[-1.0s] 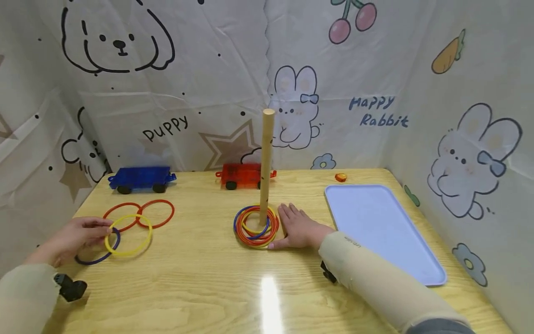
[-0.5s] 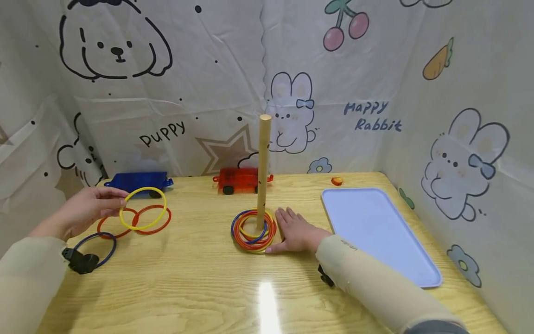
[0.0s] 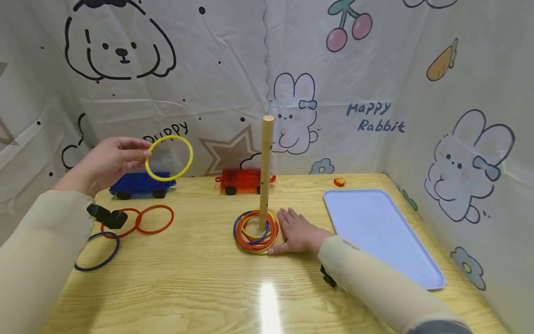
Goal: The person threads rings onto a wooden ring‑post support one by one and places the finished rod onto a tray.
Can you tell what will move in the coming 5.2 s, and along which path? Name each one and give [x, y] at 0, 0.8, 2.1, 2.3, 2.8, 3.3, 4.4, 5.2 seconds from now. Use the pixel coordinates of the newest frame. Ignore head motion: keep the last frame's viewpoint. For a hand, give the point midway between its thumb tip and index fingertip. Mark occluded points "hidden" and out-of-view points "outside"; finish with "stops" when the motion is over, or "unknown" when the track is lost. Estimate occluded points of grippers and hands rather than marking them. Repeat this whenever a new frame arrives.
yellow plastic ring: [169, 158] [266, 161] [255, 230] stops
red plastic ring: [154, 219] [154, 219] [154, 219] [154, 219] [154, 219] [153, 216] [217, 119] [259, 198]
left hand: [159, 151] [251, 151] [183, 193] [154, 192] [140, 213] [142, 211] [203, 119] [247, 184]

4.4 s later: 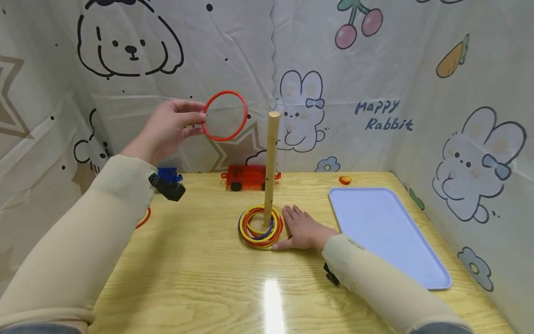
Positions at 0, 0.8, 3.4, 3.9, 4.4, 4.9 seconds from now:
red plastic ring: [224, 116] [264, 195] [262, 227] stops
blue plastic ring: [106, 244] [106, 244] hidden [106, 235] [123, 192] [164, 139]
left hand: [210, 116] [252, 181] unknown

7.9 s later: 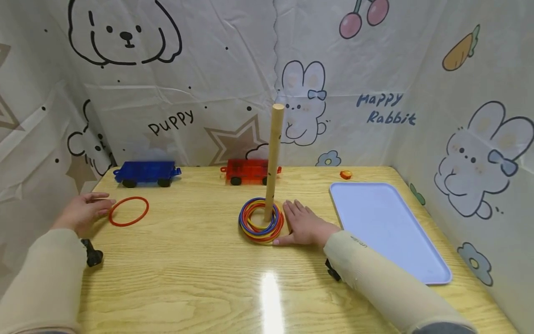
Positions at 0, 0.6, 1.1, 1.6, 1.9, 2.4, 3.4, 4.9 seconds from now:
blue plastic ring: [259, 216] [259, 216] [259, 216] [259, 216] [259, 216] [259, 216] [259, 216] [250, 210]
red plastic ring: [129, 212] [128, 202] [126, 194] [149, 149] [173, 125] [248, 95] [268, 200] [263, 209]
wooden ring post with stacked rings: [270, 181] [270, 181] [270, 181] [270, 181] [270, 181] [270, 181] [270, 181] [251, 168]
light blue plastic tray: [385, 228] [385, 228] [385, 228] [385, 228] [385, 228] [385, 228] [385, 228] [358, 233]
right hand: [278, 221] [278, 220] [278, 220] [278, 220] [279, 220] [279, 220] [278, 220] [387, 227]

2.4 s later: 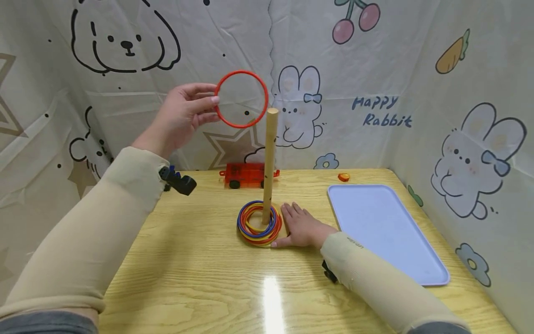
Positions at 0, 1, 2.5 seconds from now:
blue plastic ring: [257, 219] [257, 219] [247, 212]
red plastic ring: [241, 99] [265, 202] [258, 210]
wooden ring post with stacked rings: [268, 184] [268, 184] [248, 170]
light blue plastic tray: [383, 231] [383, 231] [356, 234]
left hand: [221, 99] [254, 189] [250, 163]
right hand: [277, 223] [276, 222] [385, 228]

